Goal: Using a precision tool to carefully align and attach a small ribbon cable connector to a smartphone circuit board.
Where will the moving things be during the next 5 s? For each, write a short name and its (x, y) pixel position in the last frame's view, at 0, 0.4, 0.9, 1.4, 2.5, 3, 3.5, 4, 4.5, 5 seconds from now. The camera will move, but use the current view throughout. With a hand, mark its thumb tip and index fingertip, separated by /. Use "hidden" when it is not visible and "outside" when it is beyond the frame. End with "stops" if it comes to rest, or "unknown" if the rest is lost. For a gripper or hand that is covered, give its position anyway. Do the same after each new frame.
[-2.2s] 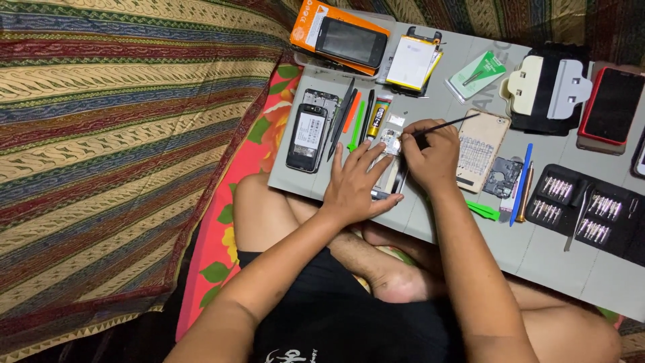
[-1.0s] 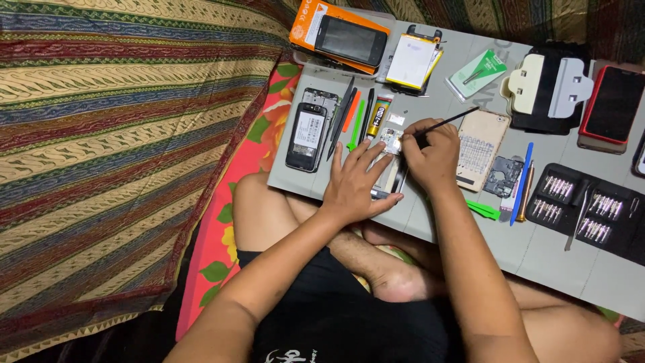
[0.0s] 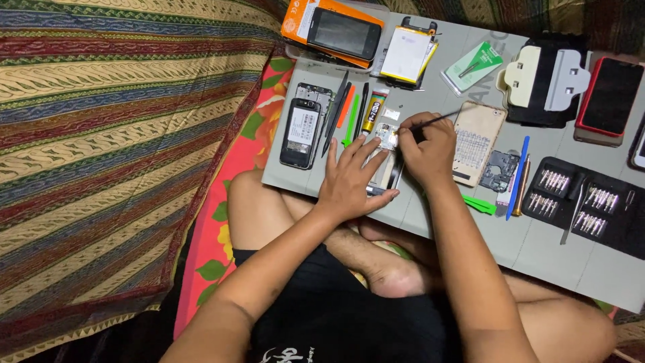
thin dark-handled brush: (431, 121) (438, 113) (481, 111) (459, 132) (429, 188) (428, 183) (431, 183) (429, 184) (425, 185) (433, 182)
left hand: (398, 191)/(387, 151) (395, 191)/(384, 153) (394, 205)/(384, 163) (399, 203)/(387, 161) (398, 213)/(388, 164) stops
right hand: (404, 129)/(402, 132) (406, 130)/(405, 130) (439, 118)/(439, 114) (436, 123)/(434, 124) (404, 165)/(407, 166) (405, 163)/(408, 165) stops

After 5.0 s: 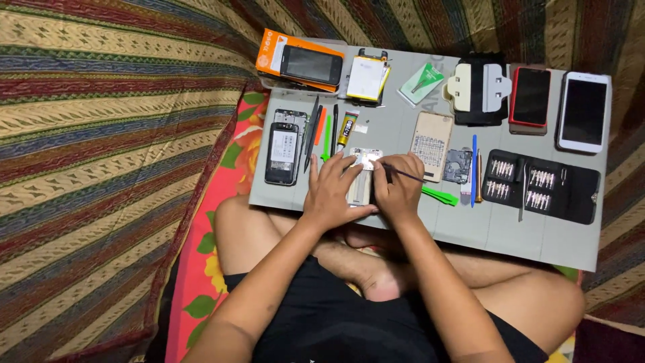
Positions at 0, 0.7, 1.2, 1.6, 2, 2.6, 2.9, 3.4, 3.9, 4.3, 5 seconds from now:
thin dark-handled brush: (403, 172) (396, 170) (424, 146) (390, 126) stops
blue plastic spudger: (474, 170) (474, 170) (474, 170) (474, 170) (474, 170) (474, 170) (474, 170) (474, 170) (467, 162) (469, 155) (476, 137)
right hand: (373, 161)/(378, 165) (372, 164)/(376, 168) (418, 141)/(422, 126) (394, 153)/(403, 119) (417, 177)/(420, 165) (442, 178)/(445, 175) (474, 193)/(481, 189) (472, 182)/(475, 171) (475, 179)/(471, 176) (472, 165)/(477, 166) (483, 143)/(487, 145)

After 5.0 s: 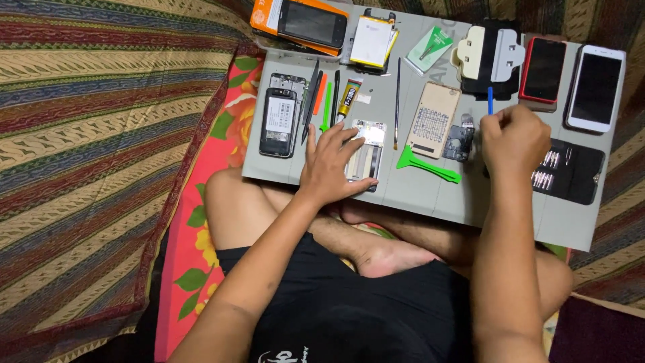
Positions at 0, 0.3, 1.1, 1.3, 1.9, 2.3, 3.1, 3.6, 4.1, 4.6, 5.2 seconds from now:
blue plastic spudger: (491, 113) (429, 162) (384, 150) (380, 150) (377, 153) (376, 153) (376, 154) (378, 154) (382, 153) (390, 145) (395, 126)
right hand: (496, 120)/(500, 123) (434, 156)/(431, 136) (373, 144)/(372, 139) (371, 146)/(369, 140) (366, 149)/(366, 143) (365, 149)/(365, 144) (365, 149)/(365, 144) (367, 150)/(366, 145) (371, 149)/(368, 143) (380, 144)/(376, 140) (387, 129)/(380, 131)

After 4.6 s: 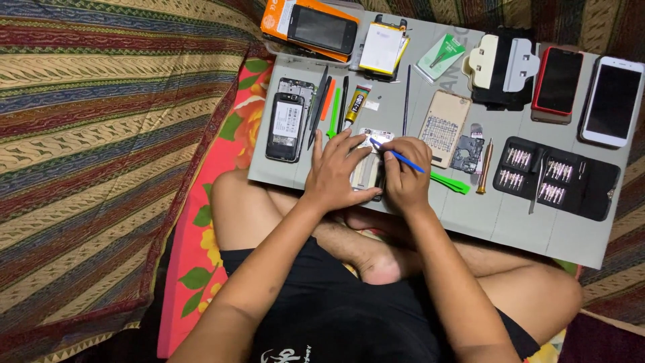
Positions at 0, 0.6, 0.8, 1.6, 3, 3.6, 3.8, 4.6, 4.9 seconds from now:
thin dark-handled brush: (406, 107) (406, 107) (406, 107) (406, 107) (406, 107) (414, 96) (427, 95) (408, 172) (397, 173)
blue plastic spudger: (397, 155) (404, 135) (403, 135) (400, 136) (368, 157) (366, 158) (366, 157) (358, 148) (361, 148)
left hand: (381, 191)/(370, 150) (383, 192)/(370, 150) (383, 192)/(369, 150) (382, 192)/(370, 150) (360, 159)/(357, 160) (358, 160)/(355, 163) (357, 160)/(355, 164) (353, 157)/(350, 160) (354, 158)/(351, 159)
right hand: (388, 152)/(384, 148) (396, 136)/(389, 138) (394, 137)/(387, 138) (391, 137)/(385, 139) (402, 139)/(411, 122) (423, 119)/(420, 103) (435, 128)/(424, 108) (384, 151)/(388, 153) (373, 154)/(377, 156)

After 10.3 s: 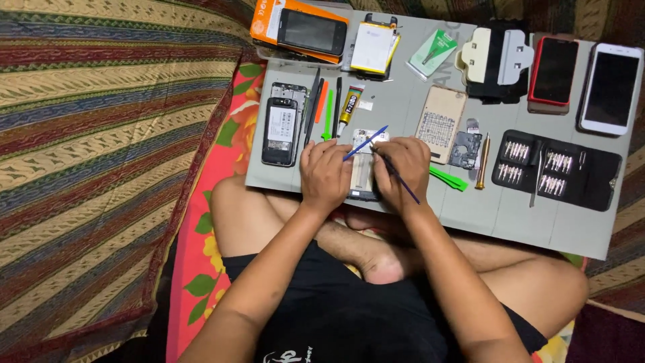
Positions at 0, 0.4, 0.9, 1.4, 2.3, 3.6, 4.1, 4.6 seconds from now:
thin dark-handled brush: (396, 174) (395, 176) (396, 177) (397, 176) (390, 165) (409, 170) stops
blue plastic spudger: (360, 147) (360, 147) (362, 148) (360, 148) (366, 146) (404, 165) stops
right hand: (373, 152)/(376, 152) (372, 156)/(375, 156) (372, 155)/(376, 154) (373, 154)/(376, 154) (370, 154)/(380, 143) (394, 161)/(388, 147) stops

